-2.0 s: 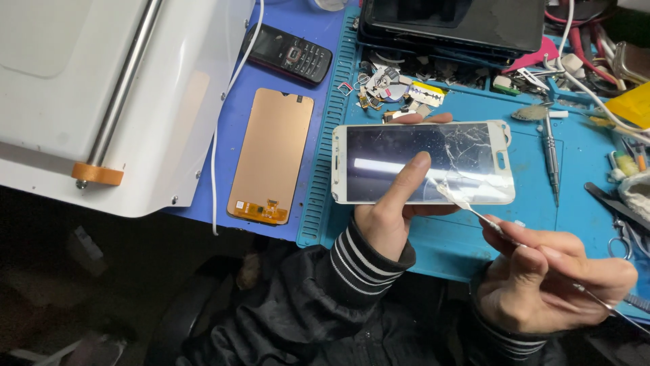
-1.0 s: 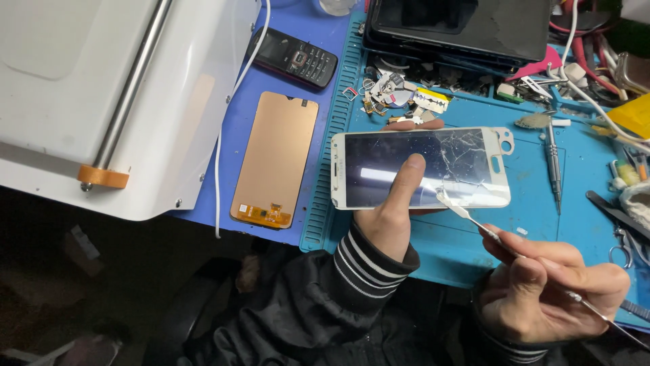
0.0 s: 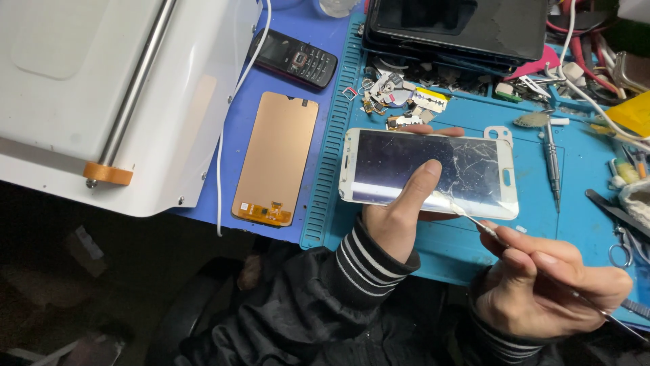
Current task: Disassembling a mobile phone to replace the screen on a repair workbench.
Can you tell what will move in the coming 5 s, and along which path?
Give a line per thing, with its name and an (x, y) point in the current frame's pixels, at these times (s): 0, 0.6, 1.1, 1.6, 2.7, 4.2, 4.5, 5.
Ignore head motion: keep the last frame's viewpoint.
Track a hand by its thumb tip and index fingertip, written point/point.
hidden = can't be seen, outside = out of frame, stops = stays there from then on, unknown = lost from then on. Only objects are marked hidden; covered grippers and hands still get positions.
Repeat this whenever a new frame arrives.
white smartphone with cracked screen: (429, 173) (426, 174) (413, 171) (403, 165) (416, 171) (420, 176) (424, 176) (440, 177)
thin metal pry spatula: (543, 272) (533, 261) (525, 263) (545, 266) (536, 261) (537, 258) (532, 256) (540, 254)
left hand: (436, 173)/(432, 129) (424, 166)/(429, 128) (414, 162)/(409, 128) (400, 164)/(397, 122) (417, 167)/(418, 123) (418, 166)/(430, 129) (436, 170)/(432, 131) (474, 183)/(447, 141)
right hand: (520, 247)/(570, 254) (521, 249)/(561, 253) (520, 257)/(559, 259) (534, 252)/(576, 256) (520, 243)/(560, 253) (518, 242)/(562, 258) (510, 239)/(545, 251) (523, 243)/(563, 258)

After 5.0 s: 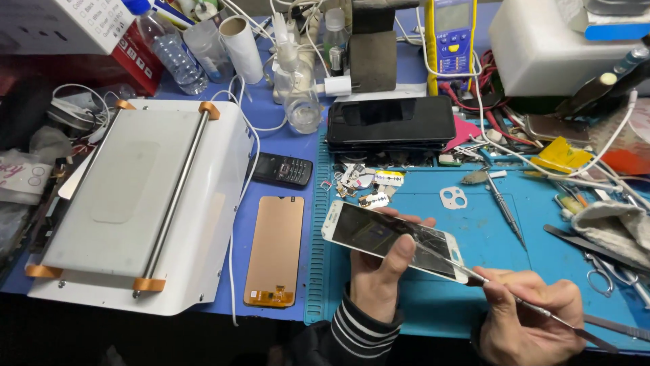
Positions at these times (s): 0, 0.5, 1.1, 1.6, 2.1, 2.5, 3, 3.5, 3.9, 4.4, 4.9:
white smartphone with cracked screen: (394, 241) (396, 243) (381, 254) (382, 256) (381, 257) (381, 256) (384, 258) (385, 259) (386, 262) (393, 269) (397, 271)
thin metal pry spatula: (506, 294) (513, 303) (505, 301) (505, 305) (507, 294) (504, 297) (505, 292) (505, 293) (515, 291) (518, 296) (525, 300)
left hand: (414, 244)/(398, 211) (392, 240)/(404, 207) (343, 225)/(390, 208) (324, 227)/(397, 222) (331, 226)/(397, 228) (334, 223)/(397, 228) (342, 224)/(399, 230) (353, 222)/(402, 229) (357, 227)/(402, 227) (364, 233)/(410, 229) (375, 235)/(422, 238)
right hand: (489, 285)/(526, 294) (492, 291)/(535, 298) (481, 292)/(519, 289) (486, 287)/(510, 293) (497, 284)/(528, 284) (490, 284)/(510, 284) (491, 279)/(523, 280) (491, 280)/(530, 285) (490, 278)/(527, 289) (491, 287)/(523, 292) (499, 289)/(538, 296)

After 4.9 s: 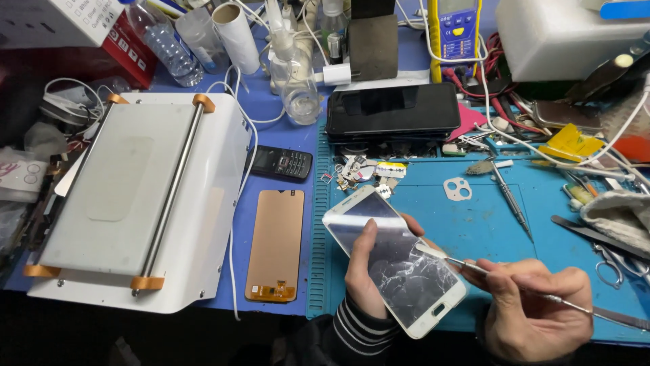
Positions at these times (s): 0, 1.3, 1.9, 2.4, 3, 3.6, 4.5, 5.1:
white smartphone with cracked screen: (393, 260) (376, 250) (387, 252) (398, 252) stops
thin metal pry spatula: (523, 287) (505, 255) (506, 245) (513, 253) (512, 256) (513, 255) (498, 250) (493, 254)
left hand: (371, 225)/(418, 227) (329, 212)/(396, 223) (336, 210)/(399, 201) (339, 202)/(414, 209) (339, 199)/(423, 231) (339, 201)/(409, 207) (347, 201)/(411, 215) (349, 200)/(416, 215)
right hand: (497, 276)/(536, 282) (517, 249)/(542, 246) (498, 242)/(517, 238) (502, 247)/(525, 241) (501, 248)/(527, 242) (500, 246)/(527, 242) (485, 248)/(508, 241) (479, 252)/(506, 246)

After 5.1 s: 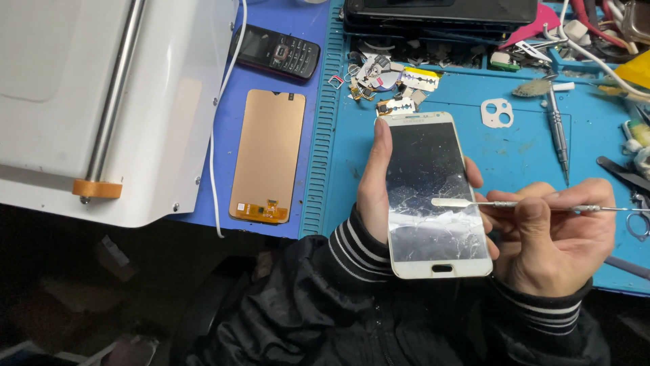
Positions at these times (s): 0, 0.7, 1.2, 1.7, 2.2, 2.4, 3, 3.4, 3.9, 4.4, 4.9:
thin metal pry spatula: (546, 206) (541, 227) (541, 245) (556, 225) (552, 231) (552, 233) (542, 225) (534, 232) (537, 233) (545, 231) (553, 228)
left hand: (376, 120)/(466, 149) (375, 126)/(442, 139) (396, 127)/(463, 166) (373, 125)/(452, 138) (384, 128)/(455, 143) (388, 129)/(453, 145) (376, 121)/(451, 139) (378, 124)/(445, 140) (380, 125)/(449, 144) (375, 127)/(449, 138) (390, 129)/(455, 139)
right hand: (531, 203)/(563, 199) (521, 219)/(577, 215) (520, 232)/(560, 227) (541, 218)/(587, 211) (535, 221)/(588, 220) (533, 220)/(587, 227) (521, 221)/(566, 215) (508, 222)/(560, 221) (509, 223)/(562, 226) (523, 226)/(574, 223) (533, 217)/(585, 217)

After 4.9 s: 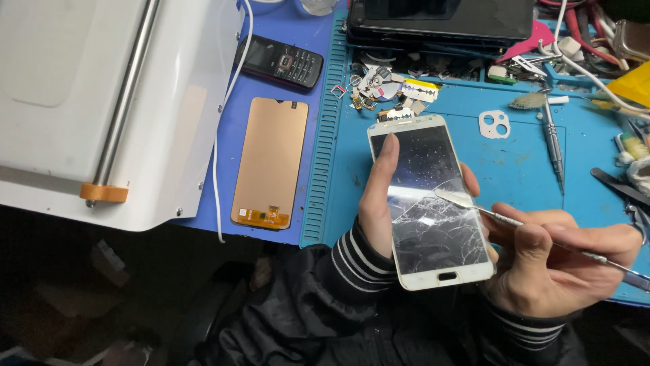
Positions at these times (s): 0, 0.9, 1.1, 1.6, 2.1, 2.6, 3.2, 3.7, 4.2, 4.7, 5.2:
thin metal pry spatula: (546, 236) (561, 235) (572, 236) (582, 251) (578, 258) (582, 245) (563, 234) (559, 233) (552, 232) (556, 233) (561, 233)
left hand: (388, 139)/(451, 150) (391, 140)/(463, 166) (396, 140)/(470, 166) (382, 138)/(477, 179) (408, 145)/(484, 188) (373, 154)/(431, 169) (361, 148)/(473, 173) (371, 143)/(476, 173) (362, 147)/(419, 141) (373, 137)/(471, 175) (374, 147)/(430, 143)
right hand: (527, 225)/(577, 225) (553, 225)/(596, 219) (564, 226)/(605, 219) (550, 231)/(593, 230) (545, 236)/(583, 234) (562, 229)/(586, 225) (592, 240)/(585, 225) (570, 233)/(595, 234) (568, 228)/(592, 229) (567, 224)/(590, 225) (588, 236)/(606, 226)

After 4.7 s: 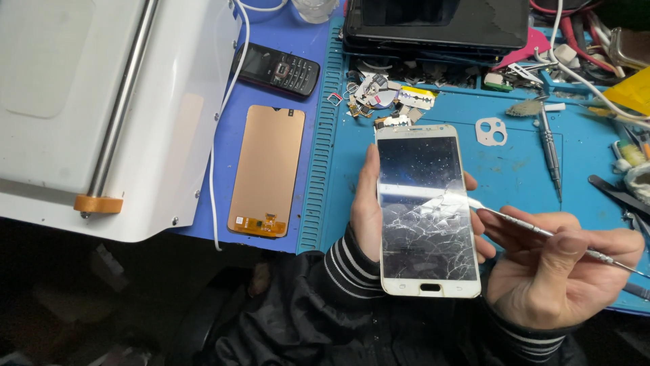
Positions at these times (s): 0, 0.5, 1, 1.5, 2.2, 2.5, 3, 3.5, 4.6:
thin metal pry spatula: (557, 239) (562, 239) (565, 237) (562, 236) (578, 247) (568, 243) (567, 257) (557, 259) (559, 254)
left hand: (373, 141)/(471, 180) (373, 151)/(430, 148) (379, 143)/(474, 177) stops
right hand: (568, 230)/(591, 231) (590, 243)/(607, 232) (582, 233)/(609, 230) (565, 227)/(599, 225) (563, 243)/(592, 232) (555, 237)/(573, 229) (544, 252)/(562, 243) (543, 256)/(565, 249) (531, 247)/(572, 244)

